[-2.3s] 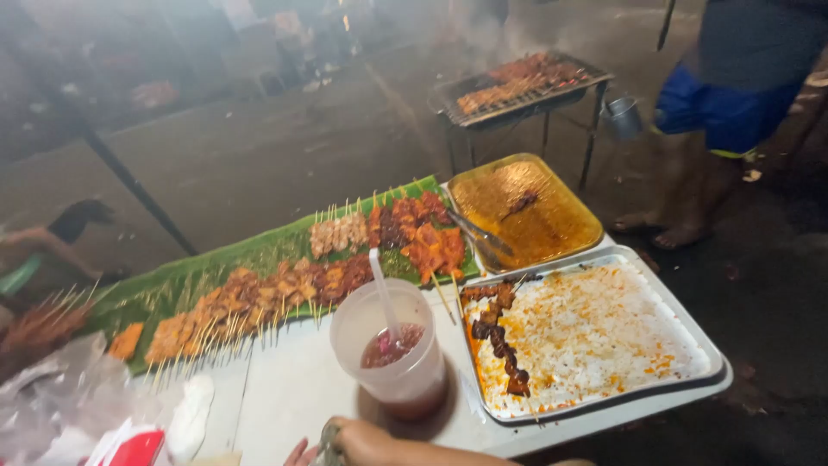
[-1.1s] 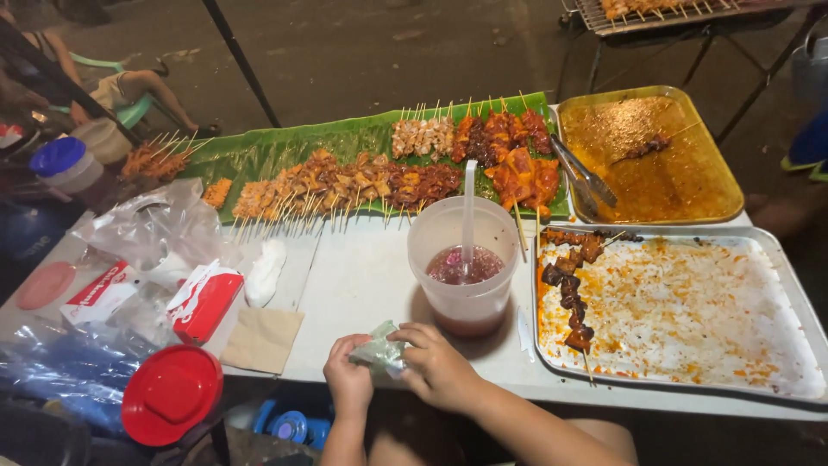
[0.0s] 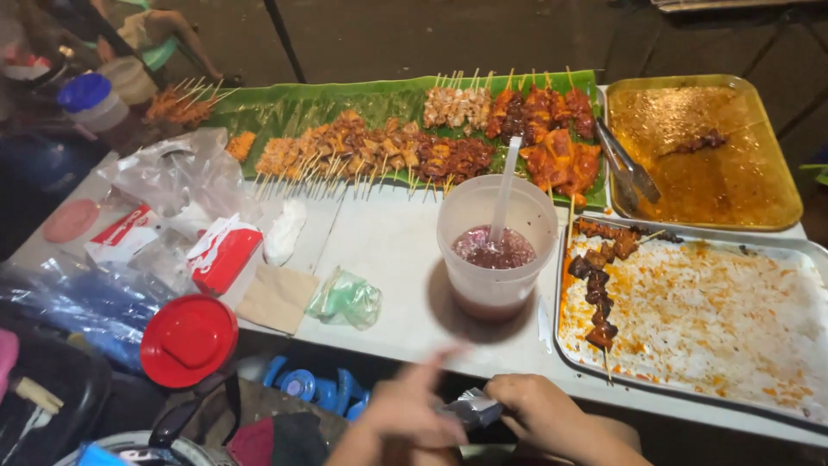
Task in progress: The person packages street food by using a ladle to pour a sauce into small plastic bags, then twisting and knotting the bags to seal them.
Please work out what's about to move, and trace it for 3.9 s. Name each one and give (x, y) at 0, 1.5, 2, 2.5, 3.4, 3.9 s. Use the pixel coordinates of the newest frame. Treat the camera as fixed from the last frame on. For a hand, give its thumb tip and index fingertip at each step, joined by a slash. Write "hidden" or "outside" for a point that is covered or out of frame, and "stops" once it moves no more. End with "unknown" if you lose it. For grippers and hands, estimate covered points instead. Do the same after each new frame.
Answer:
bunch of narrow clear plastic bags: (471, 410) (438, 359) (428, 352) (443, 360) (444, 393) (449, 377)
left hand: (461, 439)/(461, 351) (386, 344)/(373, 325) (401, 337)/(416, 332) (363, 363)/(422, 305) (464, 376)/(470, 374) (463, 379)/(470, 366)
right hand: (502, 415)/(498, 413) (486, 379)/(485, 373) unknown

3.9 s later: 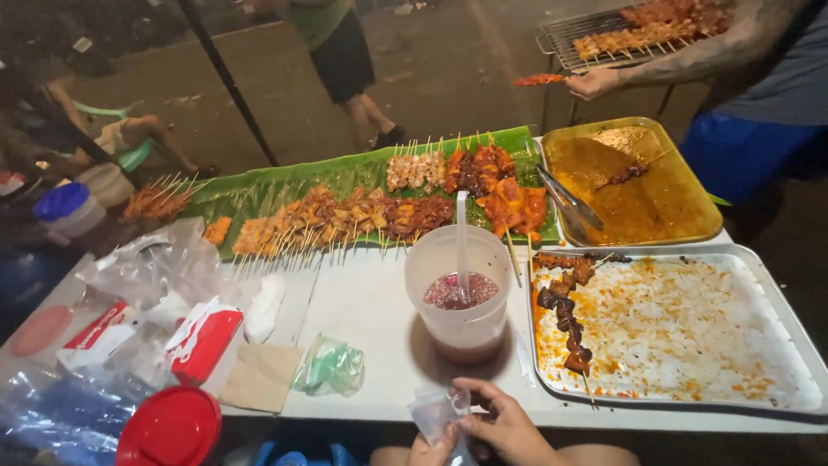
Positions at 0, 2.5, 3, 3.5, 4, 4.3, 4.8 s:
bunch of narrow clear plastic bags: (440, 425) hidden outside outside outside outside (393, 456)
translucent plastic ladle: (462, 249) (462, 249) (443, 258) (432, 287) (423, 287) (424, 291) (434, 298)
small clear plastic bag: (458, 403) hidden (390, 463) (405, 459) outside outside (423, 432)
right hand: (458, 425)/(454, 384) (507, 273)/(509, 257) (434, 243)/(433, 237) (431, 301)/(451, 297) (426, 302)/(437, 295) (428, 315)/(438, 305) (440, 313)/(438, 308)

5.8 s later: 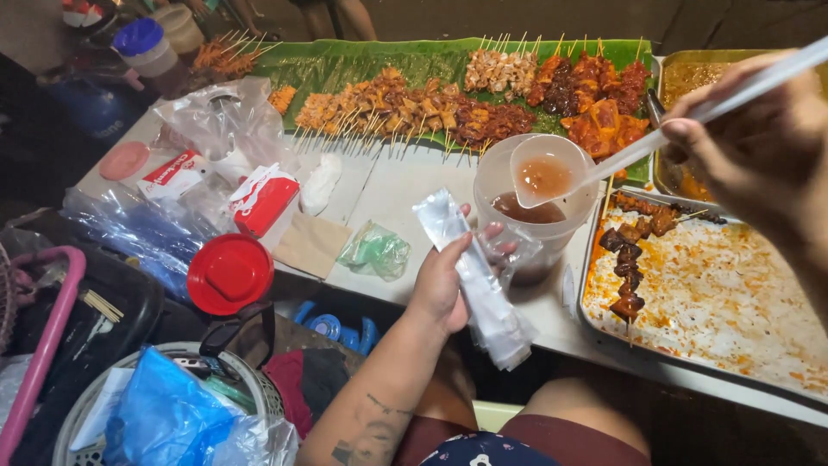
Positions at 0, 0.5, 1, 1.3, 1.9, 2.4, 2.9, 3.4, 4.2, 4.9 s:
bunch of narrow clear plastic bags: (474, 278) (484, 267) (480, 276) (480, 311) (511, 305) (477, 312) (473, 343) (493, 364) (503, 341) (484, 329)
translucent plastic ladle: (653, 140) (643, 179) (664, 154) (591, 199) stops
small clear plastic bag: (515, 256) (525, 245) (519, 256) (507, 301) (540, 318) (503, 340) (522, 335) (517, 369) (514, 352) (515, 346)
left hand: (470, 235)/(467, 211) (476, 217)/(474, 193) (473, 227)/(476, 210) (496, 284)/(491, 254) (531, 343)/(521, 299) (479, 343)/(477, 328) (499, 323)/(490, 315) (495, 374)/(498, 356) (483, 347)/(488, 345) (502, 334)/(503, 335)
right hand: (670, 127)/(720, 94) (655, 206)/(694, 210) (707, 114)/(761, 84) (580, 252)/(586, 241) (525, 315)/(529, 309) (509, 351)/(507, 349) (531, 346)/(518, 349) (517, 379)/(503, 380) (511, 351)/(513, 350) (518, 340)/(520, 334)

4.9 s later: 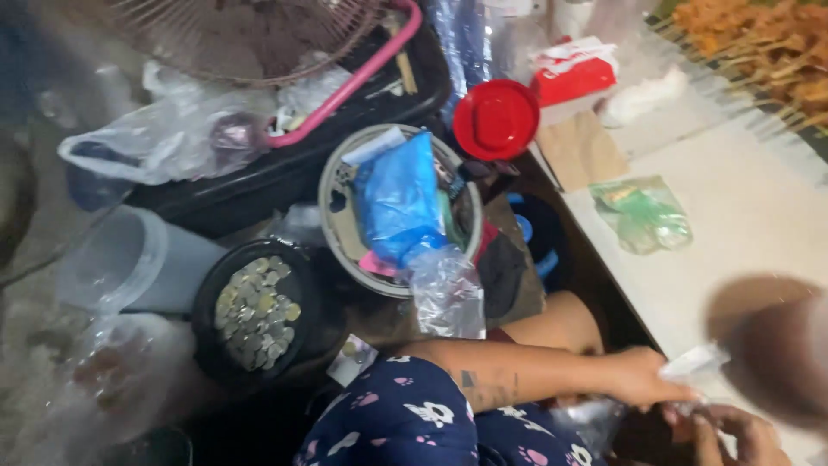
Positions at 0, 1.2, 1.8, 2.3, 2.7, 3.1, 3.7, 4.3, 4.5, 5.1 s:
bunch of narrow clear plastic bags: (673, 373) (133, 273) (156, 272) (75, 207) (782, 246) (753, 219) (650, 302) (636, 403) (633, 385) (669, 331)
empty translucent plastic tub: (136, 263) (100, 258) (114, 213) (170, 197) outside (792, 201) (784, 189) stops
small clear plastic bag: (688, 417) hidden hidden hidden (690, 438) (801, 426) hidden hidden hidden hidden
small clear plastic bag: hidden hidden hidden hidden hidden hidden hidden hidden (740, 457) (671, 391)
left hand: (695, 398)/(684, 396) (150, 243)/(156, 240) (154, 239)/(173, 241) (59, 267)/(103, 236) (679, 208)/(740, 227) (736, 203)/(760, 214) (726, 268)/(696, 287) (685, 400)/(691, 404) (668, 362)/(663, 374) (661, 356)/(660, 341)

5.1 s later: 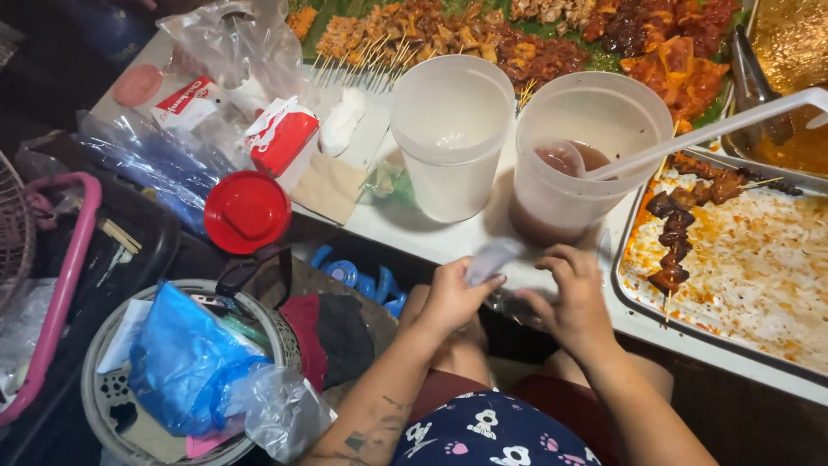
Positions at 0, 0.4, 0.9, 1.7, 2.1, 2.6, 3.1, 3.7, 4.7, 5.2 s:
bunch of narrow clear plastic bags: (489, 263) (482, 307) (486, 310) (454, 296) (467, 289) (500, 248) (520, 216) (513, 231) (570, 275) (466, 289)
translucent plastic ladle: (686, 140) (686, 140) (686, 140) (540, 121) (622, 117) (761, 71) (794, 98) (786, 96) (642, 170) (642, 170)
small clear plastic bag: (517, 304) (510, 295) (529, 296) (480, 291) (498, 274) (542, 230) (579, 191) (558, 203) (582, 290) (520, 298)
left hand: (499, 284)/(491, 273) (501, 287)/(482, 258) (499, 284)/(513, 259) (469, 276)/(466, 257) (485, 253)/(483, 239) (518, 203)/(518, 187) (529, 155)/(528, 128) (520, 176)/(530, 151) (549, 298)/(565, 285) (506, 285)/(503, 277)
right hand: (519, 293)/(537, 271) (523, 291)/(521, 287) (539, 287)/(538, 280) (538, 155)/(556, 127) (608, 138)/(626, 130) (757, 53)/(796, 42) (807, 120)/outside (807, 59)/(819, 55) (540, 308)/(544, 290) (546, 319)/(540, 317)

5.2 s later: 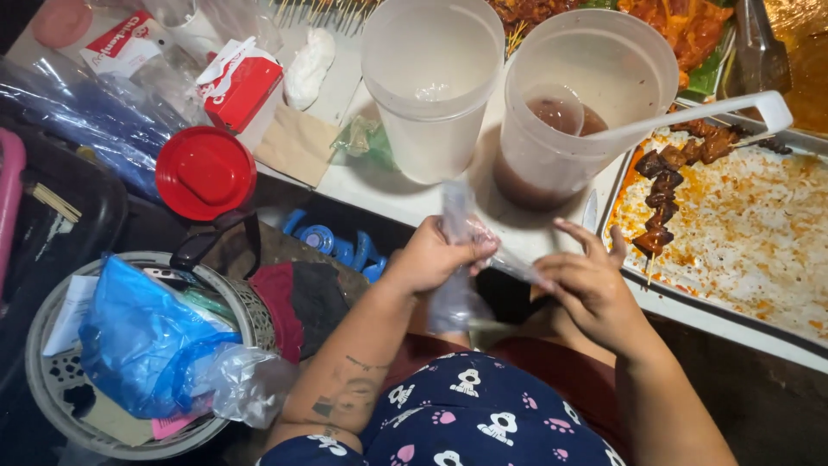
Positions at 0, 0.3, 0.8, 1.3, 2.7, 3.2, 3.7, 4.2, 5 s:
bunch of narrow clear plastic bags: (454, 256) (523, 282) (518, 288) (520, 274) (425, 272) (381, 276) (427, 278) (478, 301) (499, 283)
small clear plastic bag: (512, 265) (538, 258) (533, 301) (524, 291) (454, 277) (442, 47) hidden hidden hidden
small clear plastic bag: hidden hidden hidden hidden hidden hidden hidden (561, 241) (529, 258)
left hand: (497, 252)/(494, 243) (518, 281)/(521, 283) (496, 295)/(517, 283) (510, 282)/(504, 282) (440, 246)/(444, 246) (391, 226)/(384, 228) (450, 238)/(447, 242) (497, 251)/(498, 262) (539, 244)/(526, 241)
right hand: (540, 288)/(533, 285) (537, 277)/(535, 273) (535, 298)/(522, 292) (518, 283)/(529, 287) (460, 293)/(451, 292) (440, 44)/(443, 65) (451, 192)/(445, 178) (586, 225)/(591, 231) (513, 269)/(528, 256)

